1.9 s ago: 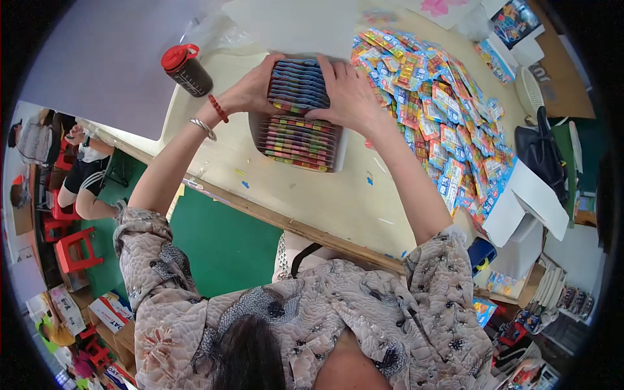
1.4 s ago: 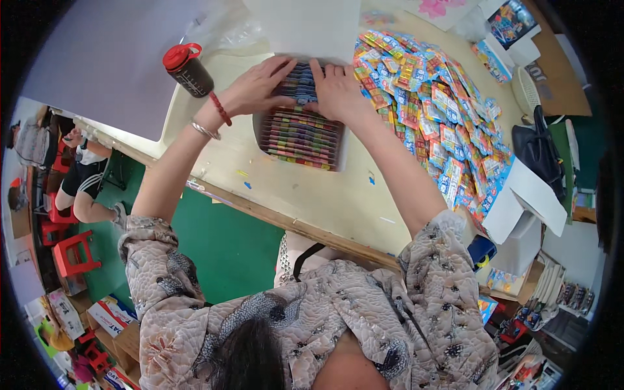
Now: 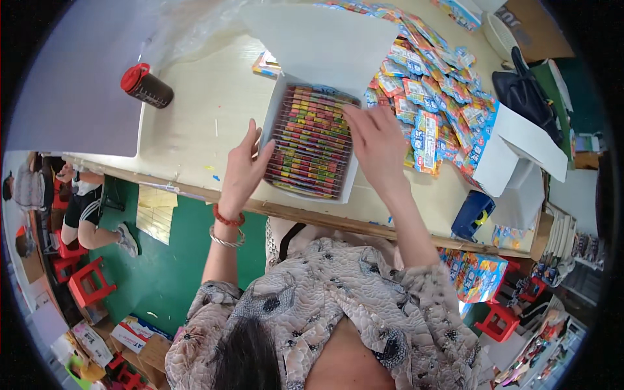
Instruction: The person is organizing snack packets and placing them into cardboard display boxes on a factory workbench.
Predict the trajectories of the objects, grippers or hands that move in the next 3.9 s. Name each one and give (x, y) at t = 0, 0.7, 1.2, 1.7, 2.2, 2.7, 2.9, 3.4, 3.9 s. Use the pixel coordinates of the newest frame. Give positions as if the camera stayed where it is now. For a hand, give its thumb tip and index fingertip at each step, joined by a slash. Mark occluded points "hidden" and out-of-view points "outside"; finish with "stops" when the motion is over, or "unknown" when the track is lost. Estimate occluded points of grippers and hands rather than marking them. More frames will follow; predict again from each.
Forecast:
left hand: (268, 142)/(255, 119) (269, 162)/(271, 128) (274, 179)/(270, 146) (323, 202)/(320, 168) (325, 185)/(324, 155) (326, 201)/(323, 172) (318, 204)/(323, 173) (344, 194)/(343, 161) (287, 99)/(285, 81)
right hand: (353, 120)/(353, 95) (304, 96)/(301, 92) (284, 76)/(285, 71) (362, 151)/(366, 146) (344, 142)/(352, 140) (327, 147)/(322, 110) (325, 161)/(365, 125) (348, 94)/(350, 94) (350, 91)/(345, 82)

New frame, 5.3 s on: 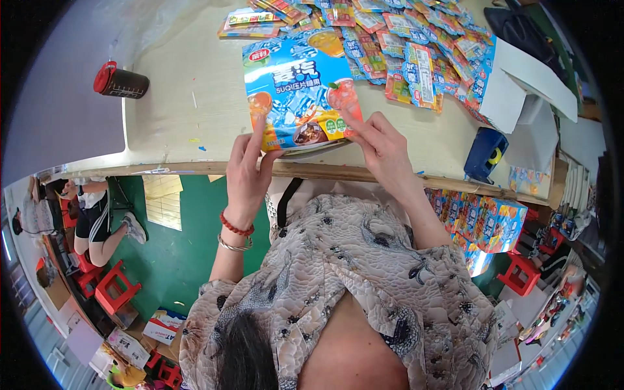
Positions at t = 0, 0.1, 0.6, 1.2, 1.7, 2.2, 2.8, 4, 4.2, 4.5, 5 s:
piece of clear tape: hidden hidden hidden hidden hidden hidden (485, 173) (332, 150) (326, 145) (322, 148) (322, 151)
left hand: (279, 154)/(264, 115) (282, 156)/(269, 122) (294, 164)/(287, 130) (291, 158)/(292, 130) (316, 158)/(330, 137) (313, 155)/(328, 144) (308, 148)/(320, 139) (312, 148)/(320, 131) (308, 153)/(327, 141) (311, 153)/(327, 135) (319, 148)/(323, 133)
right hand: (351, 139)/(341, 111) (354, 142)/(345, 120) (368, 141)/(356, 123) (371, 141)/(356, 126) (365, 144)/(353, 132) (356, 149)/(349, 135) (494, 174)/(489, 172) (341, 154)/(333, 163) (332, 148)/(323, 157) (327, 151)/(319, 156) (328, 159)/(314, 159)

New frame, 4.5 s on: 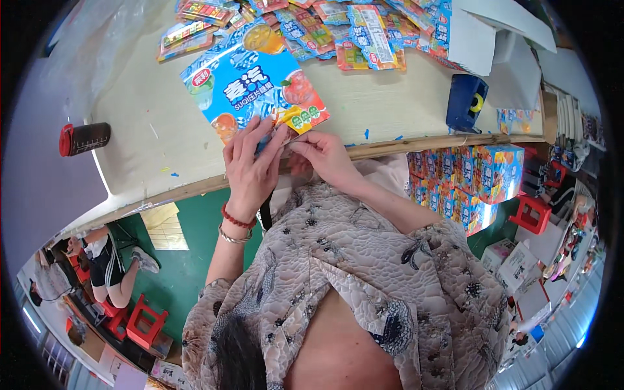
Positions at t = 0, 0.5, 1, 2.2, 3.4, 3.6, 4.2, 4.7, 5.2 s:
filled blue candy display box: (253, 91) (252, 93) (252, 91) (495, 233) (505, 226) stops
empty folding display box: hidden hidden hidden hidden hidden hidden (464, 19) (483, 14) (300, 35)
left hand: (277, 150)/(287, 128) (285, 142)/(282, 126) (276, 145)/(266, 115) (332, 115)/(339, 88) (337, 124)/(344, 107) (325, 127)/(331, 111) (314, 119)/(318, 106) (343, 93)/(345, 72) (275, 21)/(256, 28)
right hand: (294, 142)/(288, 149) (296, 151)/(283, 154) (317, 68)/(310, 62) (490, 256)/(492, 247) (446, 27)/(455, 30) (434, 20)/(447, 24) (440, 1)/(450, 4) outside (316, 50)/(304, 24)

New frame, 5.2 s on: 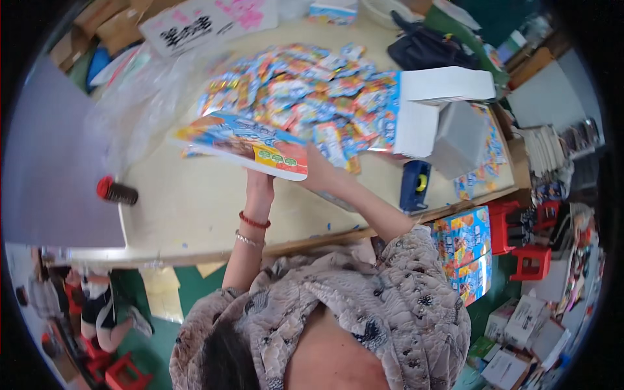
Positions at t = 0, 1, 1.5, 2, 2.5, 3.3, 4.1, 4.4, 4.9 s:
empty folding display box: (273, 156) (262, 188) (247, 188) (249, 188) (253, 188) (229, 196) stops
left hand: (257, 145)/(249, 147) (219, 213)/(207, 179) (203, 219)/(211, 192) (262, 214)/(241, 190) (266, 218)/(260, 208) (257, 214)/(240, 216) (250, 214)/(239, 216) (254, 215)/(239, 217) (256, 216)/(240, 218)
right hand: (280, 168)/(271, 151) (299, 160)/(295, 155) (290, 149)/(286, 130) (263, 178)/(249, 178) (242, 175)/(236, 170) (460, 152)/(463, 149) (463, 153)/(464, 153) (461, 152)/(462, 147) (461, 144)/(462, 144)

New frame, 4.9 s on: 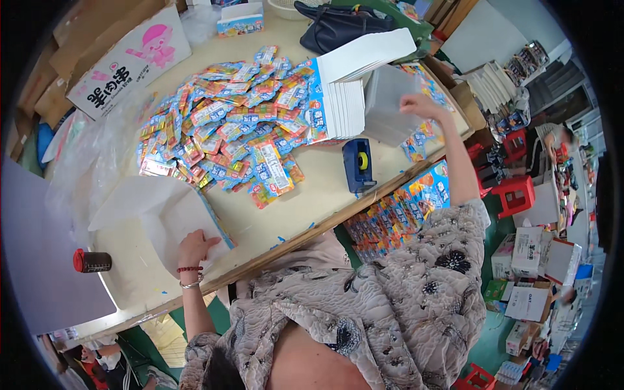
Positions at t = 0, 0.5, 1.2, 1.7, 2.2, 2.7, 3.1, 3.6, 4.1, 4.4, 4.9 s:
clear ribbed plastic tray: hidden hidden (413, 80) (459, 6) (302, 58) (202, 115) (225, 103) (249, 106) (251, 153) (224, 163) (234, 169)
clear ribbed plastic tray: hidden hidden (412, 79) (460, 5) (306, 55) (210, 107) (236, 93) (258, 98) (307, 127) (488, 98) (401, 99)
left hand: (219, 241)/(206, 247) (370, 169)/(381, 138) (392, 147)/(405, 118) (392, 142)/(403, 118) (257, 127)/(217, 110) (252, 160)/(206, 126) (265, 162)/(225, 123) (263, 161)/(245, 127) (248, 175)/(217, 153) (196, 198)/(178, 180) (198, 209)/(182, 192)
right hand: (402, 110)/(404, 110) (399, 114)/(403, 115) (430, 65)/(432, 65) (490, 9)/(488, 7) (353, 49)/(350, 50) (221, 143)/(226, 136) (239, 139)/(243, 131) (254, 137)/(261, 132) (342, 137)/(346, 134) (516, 116)/(516, 107) (400, 107)/(395, 100)

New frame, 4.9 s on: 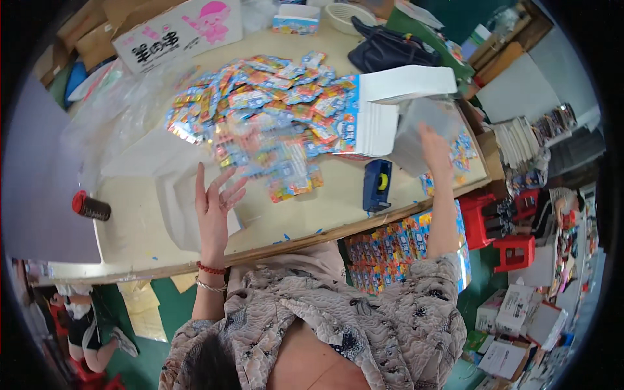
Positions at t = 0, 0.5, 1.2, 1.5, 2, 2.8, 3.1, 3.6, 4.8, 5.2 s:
empty folding display box: (197, 207) (197, 207) (206, 198) (196, 206) (144, 222) stops
clear ribbed plastic tray: (258, 156) (249, 161) (209, 202) (196, 211) (147, 222) stops
handful of colorful snack packets: hidden hidden hidden hidden (170, 152) (167, 147) (167, 144) (179, 160) (217, 181) (217, 185)
left hand: (214, 184)/(202, 164) (212, 195)/(199, 174) (187, 229)/(174, 216) (173, 238)/(157, 223) (126, 241)/(111, 233) (166, 149)/(167, 149) (186, 144)/(173, 152) (203, 159)/(190, 161) (224, 185)/(225, 180) (230, 185)/(229, 180)
right hand: (426, 138)/(423, 131) (330, 145)/(333, 125) (214, 223)/(203, 208) (198, 239)/(191, 221) (283, 164)/(280, 154) (185, 154)/(184, 132) (196, 160)/(190, 136) (226, 131)/(240, 109) (251, 200)/(255, 196) (251, 193)/(255, 185)

